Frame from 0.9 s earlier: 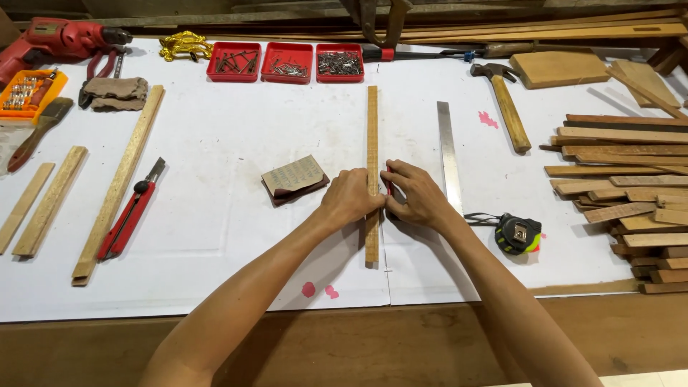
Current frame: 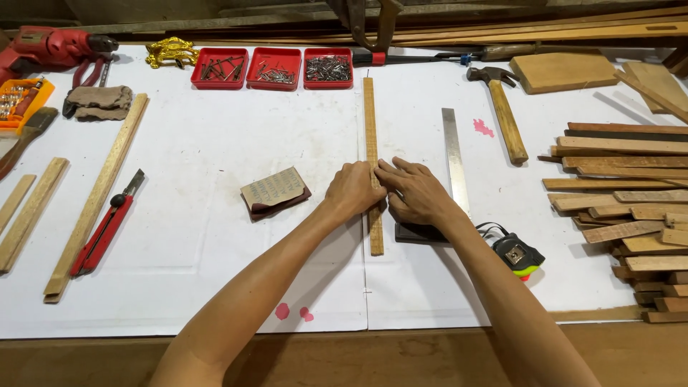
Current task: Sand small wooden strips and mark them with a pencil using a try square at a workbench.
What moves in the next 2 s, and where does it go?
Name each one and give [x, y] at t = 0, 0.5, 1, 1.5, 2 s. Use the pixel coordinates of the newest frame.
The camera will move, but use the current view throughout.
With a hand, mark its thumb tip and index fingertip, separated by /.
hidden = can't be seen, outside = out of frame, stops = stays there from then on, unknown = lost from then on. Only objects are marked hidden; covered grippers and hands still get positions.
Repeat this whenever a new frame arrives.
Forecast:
red pencil: [411, 192] [433, 188] stops
left hand: [382, 193]/[369, 189] [375, 186]/[366, 188] [317, 194]/[314, 176] [247, 206]/[240, 189] [250, 228]/[240, 210]
right hand: [396, 195]/[378, 169] [387, 195]/[374, 168] [327, 200]/[318, 167] [276, 224]/[251, 181] [275, 220]/[257, 192]

